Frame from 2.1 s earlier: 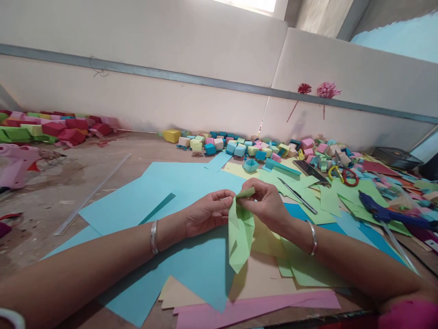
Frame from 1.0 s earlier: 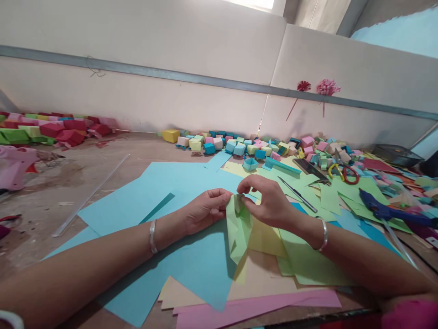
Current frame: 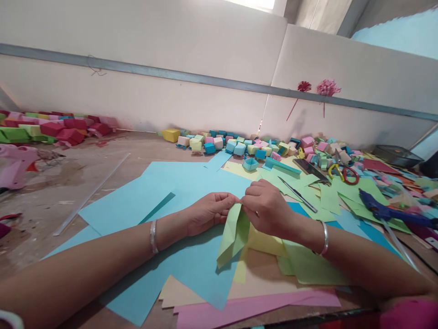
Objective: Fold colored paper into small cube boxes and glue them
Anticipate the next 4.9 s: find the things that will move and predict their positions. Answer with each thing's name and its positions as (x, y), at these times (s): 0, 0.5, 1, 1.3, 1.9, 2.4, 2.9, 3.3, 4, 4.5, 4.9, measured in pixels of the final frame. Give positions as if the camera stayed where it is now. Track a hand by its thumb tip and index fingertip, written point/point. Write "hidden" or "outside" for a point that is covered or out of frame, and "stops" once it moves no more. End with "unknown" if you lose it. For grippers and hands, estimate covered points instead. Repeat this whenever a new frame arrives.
small green origami paper box: (233, 232) (227, 225) (236, 184) (232, 183) (236, 184) (238, 187) (240, 192) (240, 195) (239, 201) stops
left hand: (238, 196)/(238, 207) (237, 193)/(241, 206) (243, 211)/(236, 191) (239, 200)/(234, 189) (235, 197)/(238, 186) (237, 201)/(240, 187) (237, 202)/(234, 194) (232, 190)/(232, 185) (234, 196)/(233, 195) (232, 198)/(233, 193) (234, 202)/(233, 197)
right hand: (246, 201)/(249, 212) (248, 204)/(249, 209) (238, 198)/(240, 191) (240, 196)/(244, 194) (243, 191)/(236, 189) (243, 191)/(241, 185) (242, 195)/(238, 189) (241, 191)/(237, 190) (241, 194)/(237, 195) (241, 197)/(236, 193) (238, 201)/(234, 195)

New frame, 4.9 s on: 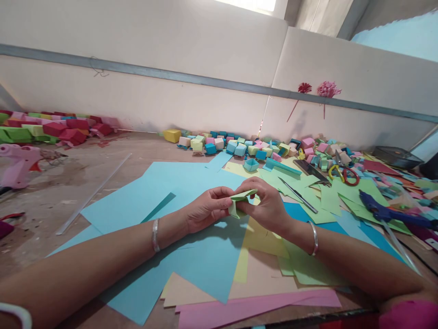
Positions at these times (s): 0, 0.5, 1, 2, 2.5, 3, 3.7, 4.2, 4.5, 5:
small green origami paper box: (240, 201) (241, 205) (241, 207) (242, 205) (232, 202) (232, 200) (234, 209) stops
left hand: (235, 202)/(234, 197) (234, 201)/(235, 195) (236, 201)/(235, 201) (239, 208)/(236, 203) (228, 201)/(226, 203) (230, 196)/(224, 199) (226, 208)/(228, 209) (223, 206)/(228, 212) (225, 208)/(229, 212) (225, 207)/(233, 207)
right hand: (239, 202)/(235, 196) (244, 200)/(236, 200) (247, 203)/(234, 200) (245, 199)/(241, 203) (242, 202)/(235, 186) (242, 191)/(238, 192) (246, 205)/(237, 212) (238, 205)/(235, 206) (237, 206)/(235, 212) (238, 207)/(241, 214)

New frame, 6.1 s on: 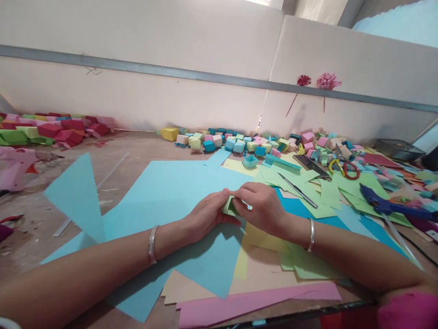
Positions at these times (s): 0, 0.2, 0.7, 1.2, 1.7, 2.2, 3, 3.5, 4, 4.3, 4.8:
small green origami paper box: (231, 207) (232, 207) (236, 212) (234, 205) (238, 208) (230, 191) (229, 195) (227, 193) (237, 171) (309, 150) (348, 180)
left hand: (232, 189)/(239, 204) (234, 191)/(239, 208) (238, 196)/(241, 218) (234, 192)/(239, 209) (240, 199)/(241, 214) (228, 188)/(236, 191) (227, 188)/(238, 181) (226, 187)/(234, 182) (224, 178)/(237, 185) (227, 183)/(238, 188) (232, 183)/(240, 190)
right hand: (237, 196)/(237, 202) (240, 196)/(240, 204) (245, 203)/(248, 212) (243, 200)/(243, 206) (247, 202)/(246, 209) (242, 191)/(235, 186) (234, 196)/(233, 202) (236, 195)/(233, 201) (247, 171)/(242, 178) (320, 152)/(313, 155) (357, 181)/(347, 181)

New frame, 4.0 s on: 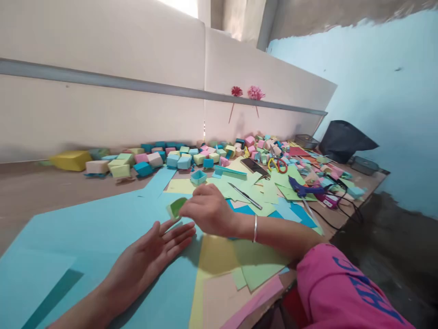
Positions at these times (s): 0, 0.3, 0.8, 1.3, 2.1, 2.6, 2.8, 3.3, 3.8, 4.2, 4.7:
small green origami paper box: (178, 208) (247, 166) (280, 182) (195, 189) (181, 189) stops
light green paper strip: (270, 191) (270, 191) (270, 191) (270, 191) (270, 191) (270, 186) (267, 182) (194, 236) (194, 239) (193, 241) (193, 245)
left hand: (164, 220)/(185, 218) (169, 225)/(186, 222) (174, 225)/(188, 225) (189, 262)/(196, 257) (192, 264)/(201, 260) (191, 259)/(199, 254) (181, 243)/(183, 236) (182, 250)/(187, 243) (180, 249)/(177, 260) (183, 251)/(177, 261) (180, 248)/(184, 242)
right hand: (189, 206)/(185, 215) (255, 167)/(251, 170) (285, 182)/(280, 183) (196, 188)/(191, 191) (250, 172)/(243, 171) (271, 188)/(261, 177) (267, 178)/(263, 175) (203, 228)/(206, 231) (208, 237)/(213, 241) (210, 240)/(207, 237) (207, 236)/(203, 236)

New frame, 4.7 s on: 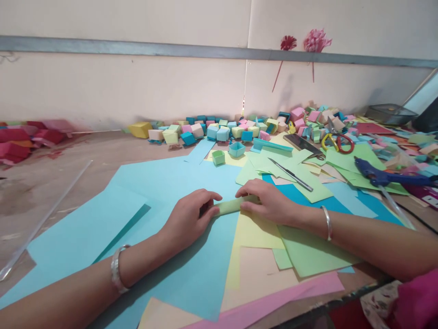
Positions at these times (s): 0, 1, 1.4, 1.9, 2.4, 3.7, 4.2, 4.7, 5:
left hand: (216, 206)/(220, 202) (217, 204)/(221, 207) (220, 208)/(223, 213) (218, 211)/(220, 215) (217, 211)/(218, 216) (219, 216)/(225, 224) (191, 236)/(192, 255) (218, 230)/(216, 234) (224, 227)/(224, 226)
right hand: (243, 202)/(239, 201) (245, 198)/(241, 204) (240, 203)/(241, 210) (241, 204)/(243, 213) (241, 204)/(246, 213) (253, 216)/(251, 217) (255, 215)/(256, 221) (258, 213)/(258, 219) (263, 193)/(260, 206)

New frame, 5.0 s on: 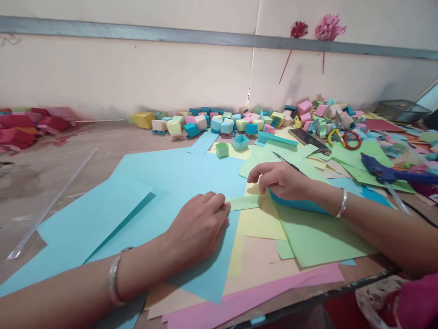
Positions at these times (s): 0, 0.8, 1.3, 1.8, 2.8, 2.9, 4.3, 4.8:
light green paper strip: (238, 203) (230, 192) (226, 185) (231, 179) (234, 186) (234, 189) (238, 202) (232, 200)
left hand: (226, 217)/(226, 216) (216, 193)/(221, 199) (203, 195)/(216, 173) (214, 180)/(216, 177) (220, 186)/(218, 193) (221, 187)/(220, 194) (222, 204)/(228, 204) (227, 209)/(228, 200)
right hand: (266, 185)/(263, 198) (250, 190)/(240, 185) (251, 182)/(245, 170) (252, 177)/(250, 169) (252, 177)/(246, 178) (248, 180)/(245, 182) (262, 200)/(266, 212) (245, 202)/(238, 193)

